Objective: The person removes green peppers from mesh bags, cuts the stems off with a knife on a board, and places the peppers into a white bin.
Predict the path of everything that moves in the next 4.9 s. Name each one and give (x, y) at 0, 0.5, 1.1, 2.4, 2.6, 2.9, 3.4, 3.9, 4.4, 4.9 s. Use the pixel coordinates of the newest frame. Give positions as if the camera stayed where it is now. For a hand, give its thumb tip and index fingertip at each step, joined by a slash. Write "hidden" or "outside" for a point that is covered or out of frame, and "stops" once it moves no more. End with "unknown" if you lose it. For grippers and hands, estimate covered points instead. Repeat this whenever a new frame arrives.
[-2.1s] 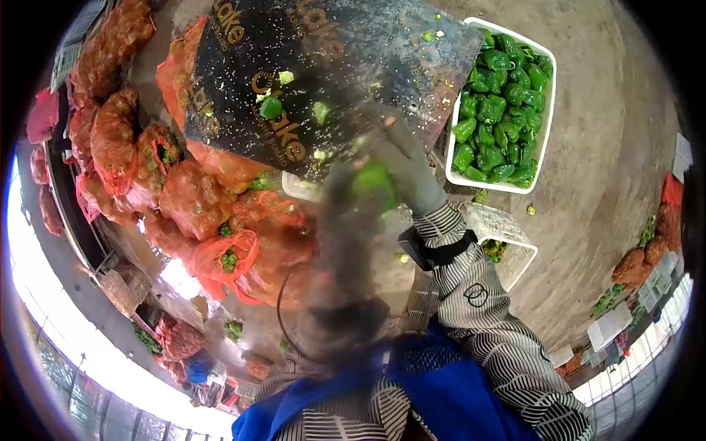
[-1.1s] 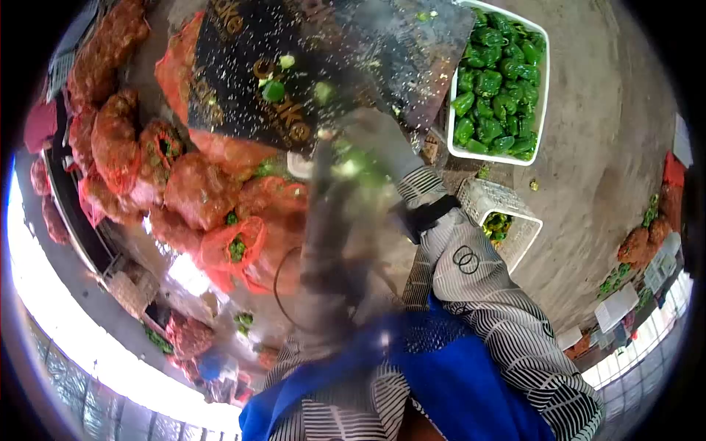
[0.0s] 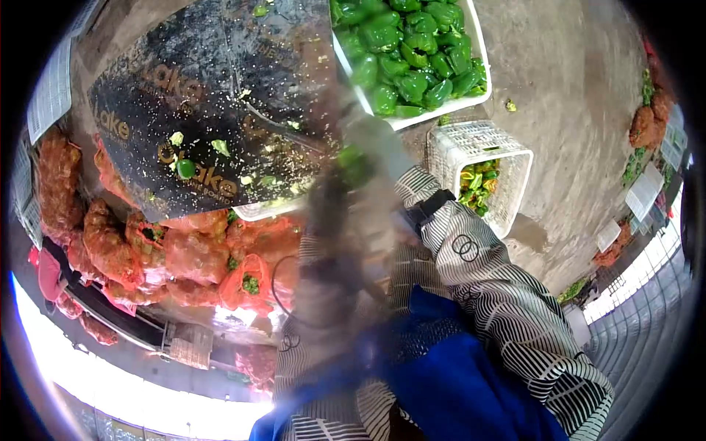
small green pepper piece: (185, 169) (185, 169) (185, 168) (286, 355) (255, 351) (214, 342) hidden hidden hidden hidden
left hand: (345, 182)/(341, 163) (345, 167)/(339, 168) (192, 166)/(174, 172) (275, 376)/(274, 355) (258, 362)/(258, 341) (214, 366)/(201, 353) (448, 271)/(433, 242) (423, 174)/(407, 163) (406, 110)/(395, 107) (366, 81)/(350, 72)
right hand: (351, 126)/(351, 114) (469, 55)/(463, 57) (478, 42)/(474, 25) (285, 372)/(274, 362) (280, 385)/(268, 375) (303, 370)/(285, 351) (450, 220)/(443, 204) (461, 123)/(455, 112) (410, 116)/(405, 106) (404, 111)/(398, 103)

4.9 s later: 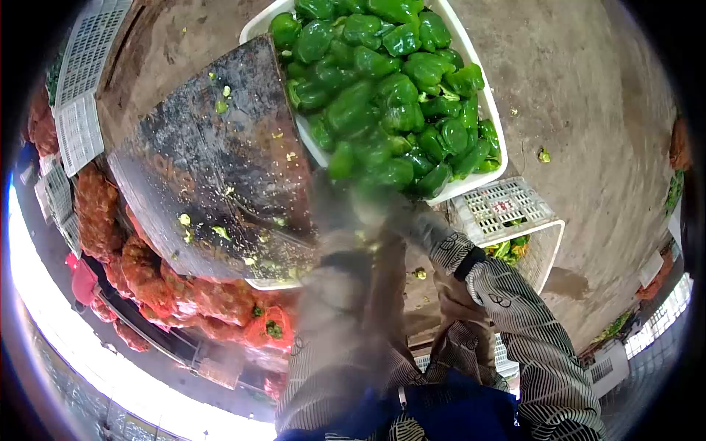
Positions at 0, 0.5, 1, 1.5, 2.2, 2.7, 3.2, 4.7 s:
left hand: (341, 178)/(323, 168) (370, 170)/(339, 159) (353, 174)/(335, 173) (353, 158)/(337, 149) (320, 143)/(310, 136) (351, 184)/(340, 176) (349, 155)/(333, 141) (353, 135)/(339, 130)
right hand: (382, 214)/(380, 202) (384, 222)/(381, 206) (392, 220)/(383, 201) (391, 218)/(388, 211) (385, 213)/(380, 200) (378, 185)/(381, 160) (397, 184)/(400, 168) (446, 120)/(453, 111)

